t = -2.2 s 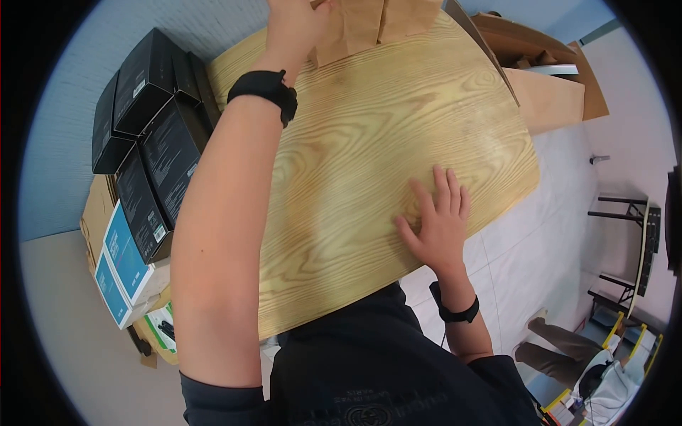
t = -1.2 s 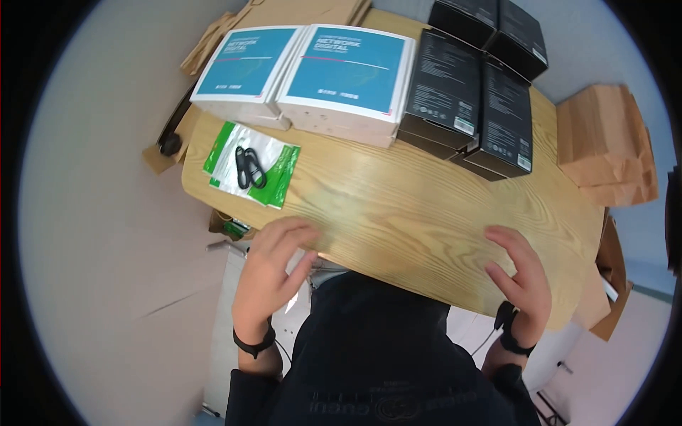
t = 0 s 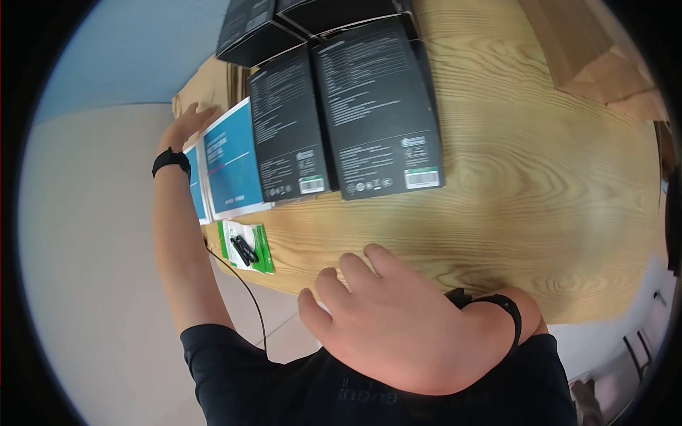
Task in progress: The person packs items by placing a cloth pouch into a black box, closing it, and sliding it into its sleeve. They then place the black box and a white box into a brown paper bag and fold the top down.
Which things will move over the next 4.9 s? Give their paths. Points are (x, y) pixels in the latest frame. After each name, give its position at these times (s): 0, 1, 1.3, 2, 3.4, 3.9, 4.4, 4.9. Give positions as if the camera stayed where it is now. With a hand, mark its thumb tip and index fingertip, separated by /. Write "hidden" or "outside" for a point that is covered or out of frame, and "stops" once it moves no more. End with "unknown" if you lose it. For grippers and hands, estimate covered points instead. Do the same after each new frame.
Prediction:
brown paper bag: (208, 85) (94, 184) (280, 299) (559, 248) (474, 309) stops
white and blue box: (232, 160) (232, 160) (232, 160) (232, 160) (336, 273) (328, 245) stops
black printed box: (290, 126) (290, 126) (290, 126) (290, 126) (289, 136) (304, 316) (293, 308) (291, 311)
left hand: (217, 106)/(200, 103) (99, 240)/(93, 229) (307, 388)/(296, 386) (217, 263)/(189, 251) (333, 324)/(330, 312) (303, 358)/(277, 316) (297, 330)/(283, 306) (277, 315)/(253, 273)
right hand: (350, 319)/(336, 300) (337, 320)/(290, 276) (326, 383)/(302, 337) (611, 245)/(625, 221) (334, 193)/(265, 187) (331, 376)/(298, 379) (306, 320)/(286, 278) (349, 334)/(351, 299)

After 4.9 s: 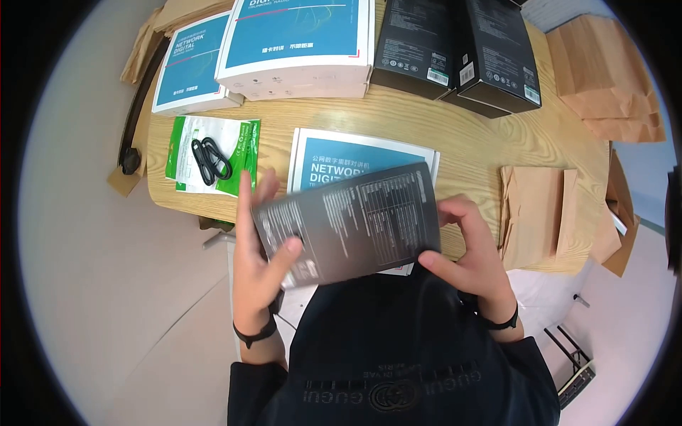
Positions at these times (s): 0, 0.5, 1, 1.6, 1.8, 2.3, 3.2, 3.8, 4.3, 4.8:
brown paper bag: (538, 216) (538, 216) (543, 210) (544, 226) (555, 251) (601, 254) (559, 251) (573, 236) (571, 275) (536, 248)
white and blue box: (357, 160) (357, 160) (371, 149) (411, 136) stops
black printed box: (346, 224) (365, 216) (376, 206) (404, 195) stops
left hand: (303, 240)/(251, 174) (292, 201)/(277, 144) (319, 253)/(284, 195) (467, 333)/(507, 307) (491, 292)/(519, 281) (479, 254)/(492, 246) (537, 307)/(560, 261) (488, 314)/(520, 273) (531, 286)/(549, 257) (524, 285)/(542, 259)
right hand: (419, 259)/(433, 206) (450, 275)/(458, 221) (506, 231)/(521, 206) (517, 248)/(535, 208) (550, 265)/(570, 219) (641, 301)/(656, 264) (626, 286)/(636, 241) (600, 270)/(605, 255) (609, 292)/(605, 239) (584, 229)/(584, 221)

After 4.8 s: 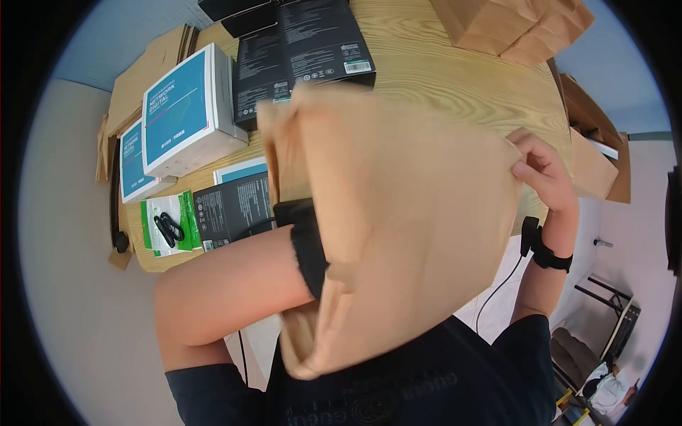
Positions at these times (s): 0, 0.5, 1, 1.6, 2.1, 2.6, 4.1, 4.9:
brown paper bag: (394, 218) (480, 187) (481, 204) (457, 192) (465, 192) (455, 186) (466, 179) (447, 182)
white and blue box: (241, 170) (241, 170) (241, 170) (241, 170) (241, 170) (269, 167) (325, 147) (338, 147)
black printed box: (232, 211) (232, 211) (232, 211) (232, 211) (232, 211) (275, 219) (324, 212) (349, 206)
left hand: (397, 264)/(419, 228) (364, 318)/(354, 270) (378, 316)/(396, 302) (397, 291)/(407, 274) (191, 309)/(167, 268) (231, 260)/(230, 238) (248, 241)/(281, 212) (295, 208)/(304, 186)
right hand: (513, 169)/(511, 159) (551, 161)/(546, 153) (553, 139)/(546, 130) (444, 319)/(427, 278) (470, 248)/(468, 241) (462, 248)/(451, 232) (449, 260)/(435, 246) (561, 166)/(557, 151)

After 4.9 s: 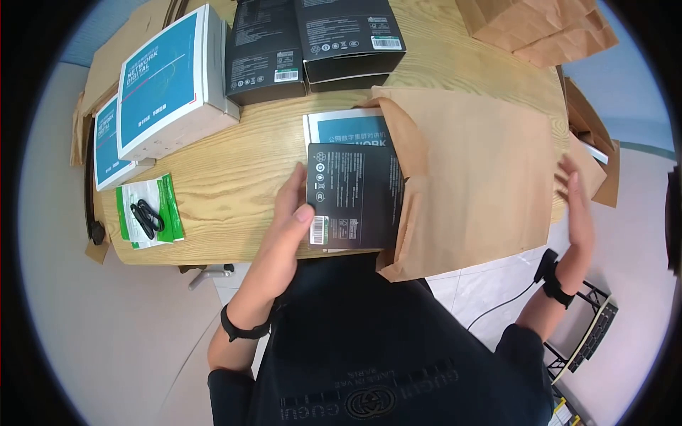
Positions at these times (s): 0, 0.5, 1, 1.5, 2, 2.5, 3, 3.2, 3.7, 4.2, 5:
brown paper bag: (469, 181) (468, 201) (476, 193) (486, 226) (454, 205) (509, 240) (466, 230) (477, 242) (466, 230) (538, 130) outside
white and blue box: (346, 130) (374, 165) (408, 212) (445, 269) (413, 221) hidden hidden hidden hidden hidden hidden
black printed box: (357, 197) (405, 224) (462, 257) (518, 292) (472, 172) (513, 203) hidden hidden hidden hidden hidden
left hand: (302, 202)/(303, 172) (418, 218)/(405, 205) (375, 143)/(381, 129) (290, 159)/(301, 157) (321, 399)/(417, 114) (420, 233)/(443, 170) (416, 252)/(447, 210) (425, 282)/(460, 220) (447, 236)/(444, 208) (364, 277)/(374, 238) (275, 301)/(276, 286)
right hand: (569, 174)/(563, 156) (544, 191)/(527, 179) (445, 302)/(439, 302) (544, 310)/(552, 308) (572, 176)/(578, 161) (578, 295)/(588, 202) (523, 258)/(536, 227) (529, 262)/(537, 239) (523, 252)/(523, 217) (576, 183)/(580, 174) outside

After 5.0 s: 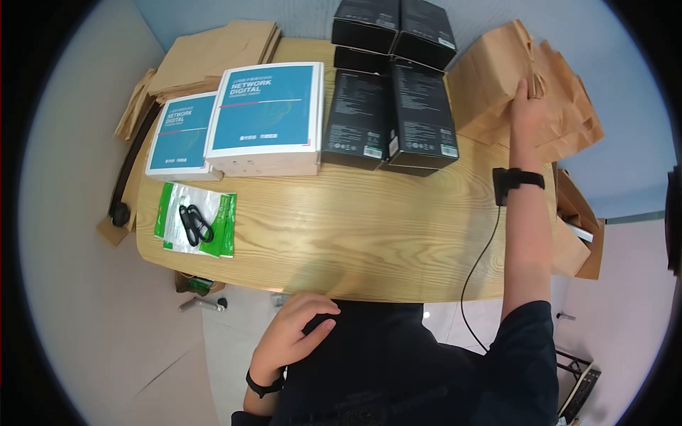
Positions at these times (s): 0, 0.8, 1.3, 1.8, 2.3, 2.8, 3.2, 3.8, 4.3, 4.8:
white and blue box: (266, 110) (266, 110) (268, 122) (366, 257) (357, 244) (369, 232) (354, 239) (324, 220) (324, 220) (350, 248)
black printed box: (423, 115) (423, 115) (423, 115) (423, 115) (423, 115) (423, 115) (420, 110) (382, 214) (352, 232) (356, 235)
left hand: (330, 324)/(336, 311) (251, 170)/(244, 123) (251, 187)/(259, 133) (324, 305)/(352, 286) (250, 198)/(249, 164) (321, 253)/(351, 207) (320, 293)/(347, 253) (344, 307)/(320, 219) (337, 294)/(306, 232) (318, 268)/(308, 236)
right hand: (518, 79)/(530, 90) (417, 284)/(416, 260) (422, 282)/(420, 260) (420, 280)/(426, 237) (408, 276)/(422, 227) (436, 225)/(455, 186) (419, 169)/(417, 121) (398, 288)/(384, 284) (404, 204)/(410, 172) (418, 243)/(419, 205)

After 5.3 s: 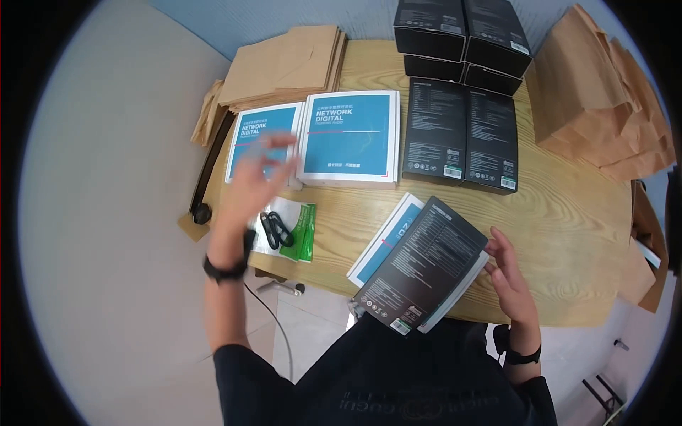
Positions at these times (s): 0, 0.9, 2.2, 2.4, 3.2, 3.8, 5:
white and blue box: (389, 243) (413, 292) stops
black printed box: (422, 266) (466, 302) stops
brown paper bag: (282, 64) (466, 158) (565, 313) (560, 309) (539, 329) (530, 335) (568, 266)
left hand: (297, 162)/(293, 140) (419, 294)/(438, 312) (524, 348)/(533, 321) (522, 353)/(514, 335) (458, 256)/(423, 278) (483, 273)/(443, 293) (516, 217)/(489, 241)
right hand: (492, 272)/(491, 231) (542, 329)/(551, 226) (533, 362)/(584, 284) (537, 332)/(578, 268) (615, 375)/(659, 304) (593, 331)/(592, 301) (602, 325)/(612, 330)

